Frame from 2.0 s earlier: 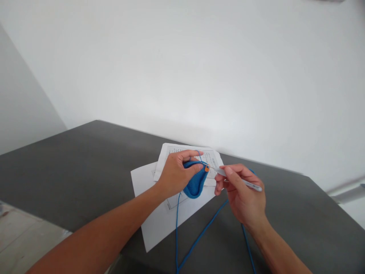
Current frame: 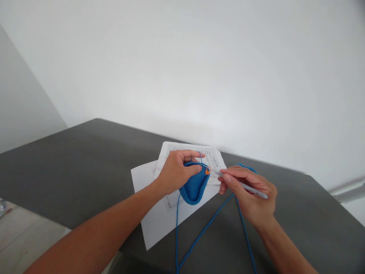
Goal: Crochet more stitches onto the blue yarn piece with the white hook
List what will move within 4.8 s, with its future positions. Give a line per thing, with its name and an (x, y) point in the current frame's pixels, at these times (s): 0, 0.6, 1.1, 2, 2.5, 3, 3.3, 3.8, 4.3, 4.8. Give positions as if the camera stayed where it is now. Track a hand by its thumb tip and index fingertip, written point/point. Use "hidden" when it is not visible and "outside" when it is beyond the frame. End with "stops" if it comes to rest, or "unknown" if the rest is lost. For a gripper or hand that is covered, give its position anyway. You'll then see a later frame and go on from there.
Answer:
blue crocheted piece: (194, 183) (194, 183) (195, 183) (200, 186) (198, 184) (197, 183) (196, 183) (193, 179) (189, 176) (190, 179)
white crochet hook: (239, 183) (239, 183) (237, 184) (226, 185) (224, 184) (218, 191) (223, 194) (223, 191) (222, 187) (243, 183)
left hand: (204, 169)/(206, 157) (203, 168)/(206, 157) (201, 166)/(206, 157) (208, 169)/(209, 152) (211, 165)/(205, 148) (211, 162)/(206, 149) (210, 162)/(206, 147) (207, 160)/(200, 143) (200, 161)/(199, 143) (204, 168)/(206, 149)
right hand: (223, 175)/(221, 173) (223, 174)/(220, 174) (222, 175)/(219, 174) (213, 178)/(211, 171) (213, 179)/(211, 169) (209, 182)/(205, 167) (211, 185)/(211, 170) (213, 184)/(208, 170) (215, 187)/(202, 175) (228, 177)/(222, 171)

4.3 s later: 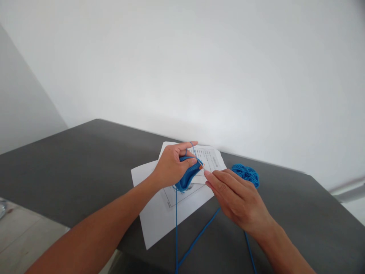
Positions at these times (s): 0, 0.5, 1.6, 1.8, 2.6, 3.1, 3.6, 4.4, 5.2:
blue crocheted piece: (188, 175) (188, 178) (191, 177) (191, 178) (186, 181) (182, 183) (181, 184) (190, 184) (196, 184)
white crochet hook: (220, 186) (240, 181) (212, 193) (215, 195) (234, 182) (235, 185) (237, 185) (228, 173) (231, 172)
left hand: (198, 160)/(198, 143) (202, 167)/(205, 148) (207, 162)/(206, 149) (207, 164)/(208, 149) (203, 169)/(204, 155) (200, 173)/(203, 161) (199, 176)/(203, 166) (206, 171)/(205, 164) (212, 169)/(207, 161)
right hand: (213, 185)/(200, 173) (225, 175)/(220, 170) (203, 182)/(201, 166) (204, 186)/(204, 172) (219, 180)/(215, 171) (219, 183)/(214, 175) (222, 184)/(217, 178) (225, 166)/(218, 165) (226, 165)/(221, 162)

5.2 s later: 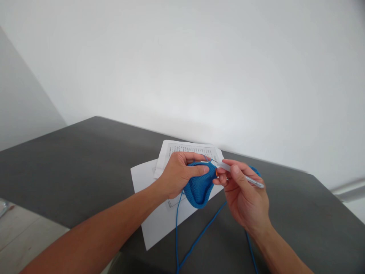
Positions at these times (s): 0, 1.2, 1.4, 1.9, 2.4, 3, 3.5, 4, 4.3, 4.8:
blue crocheted piece: (199, 185) (196, 184) (196, 181) (195, 165) (197, 164) (199, 180) (197, 179) (197, 177) (195, 177) (191, 174)
white crochet hook: (237, 173) (245, 180) (244, 180) (240, 183) (238, 185) (228, 186) (224, 190) (227, 191) (228, 189) (228, 186)
left hand: (217, 170)/(211, 161) (210, 168)/(207, 153) (209, 166)/(206, 151) (204, 162)/(206, 150) (203, 162)/(210, 158) (214, 167)/(213, 151) (212, 162)/(209, 147) (211, 161)/(209, 147) (209, 160)/(204, 146) (203, 162)/(203, 151)
right hand: (232, 166)/(226, 162) (231, 175)/(227, 168) (229, 175)/(226, 168) (223, 176)/(220, 171) (221, 175)/(218, 170) (213, 181)/(212, 169) (211, 184)/(211, 169) (213, 184)/(212, 172) (217, 181)/(211, 172) (220, 184)/(211, 177)

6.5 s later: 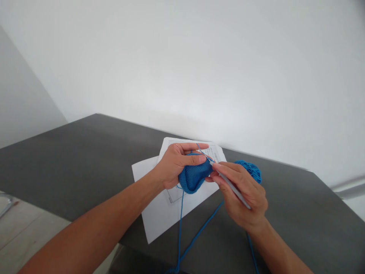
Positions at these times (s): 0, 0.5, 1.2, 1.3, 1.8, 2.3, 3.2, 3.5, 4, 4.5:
blue crocheted piece: (194, 174) (190, 176) (186, 176) (185, 176) (183, 179) (192, 179) (196, 178) stops
white crochet hook: (229, 183) (239, 180) (244, 182) (243, 182) (244, 186) (238, 168) (233, 168) stops
left hand: (211, 157)/(209, 146) (208, 161)/(206, 153) (204, 167)/(202, 160) (202, 168)/(201, 161) (200, 173)/(200, 167) (206, 167)/(204, 161) (213, 167)/(207, 160) (212, 167)/(207, 158) (211, 167)/(208, 153) (214, 169)/(208, 152)
right hand: (214, 179)/(213, 166) (223, 178)/(220, 169) (225, 180)/(219, 172) (225, 180)/(220, 173) (225, 185)/(219, 176) (234, 162)/(227, 163) (231, 160)/(225, 159) (230, 161)/(224, 159) (227, 162)/(221, 159) (227, 163)/(222, 161)

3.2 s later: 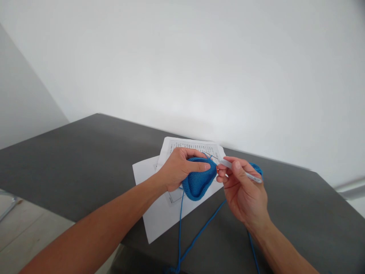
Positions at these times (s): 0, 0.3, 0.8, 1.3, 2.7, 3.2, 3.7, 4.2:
left hand: (215, 168)/(209, 160) (214, 168)/(209, 159) (214, 167)/(210, 153) (216, 170)/(210, 152) (215, 164)/(211, 159) (213, 166)/(209, 151) stops
right hand: (234, 161)/(227, 159) (233, 162)/(226, 160) (230, 163)/(224, 160) (230, 164)/(224, 161) (225, 164)/(222, 158) (227, 167)/(224, 161) (229, 170)/(226, 165) (228, 171)/(226, 166)

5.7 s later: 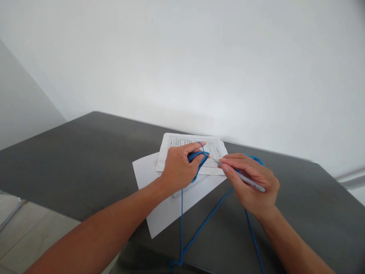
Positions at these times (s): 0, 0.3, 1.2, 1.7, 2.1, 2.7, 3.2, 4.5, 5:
blue crocheted piece: (198, 163) (197, 157) (202, 172) (201, 173) (200, 169) (201, 172) (201, 173) (199, 176) (197, 175)
white crochet hook: (239, 175) (237, 176) (230, 175) (228, 176) (226, 175) (229, 172) (232, 173) (223, 184) (225, 185)
left hand: (205, 154)/(208, 150) (203, 154)/(208, 152) (210, 160)/(211, 147) (208, 159)/(211, 148) (205, 158)/(211, 147) (209, 157)/(209, 142) (211, 158)/(209, 142) (213, 154)/(211, 140) (212, 154)/(211, 140)
right hand: (222, 166)/(219, 164) (221, 165)/(218, 163) (216, 168)/(213, 160) (214, 167)/(211, 159) (214, 168)/(210, 159) (217, 164)/(212, 159) (220, 162)/(215, 159) (212, 174)/(210, 162) (212, 174)/(210, 165)

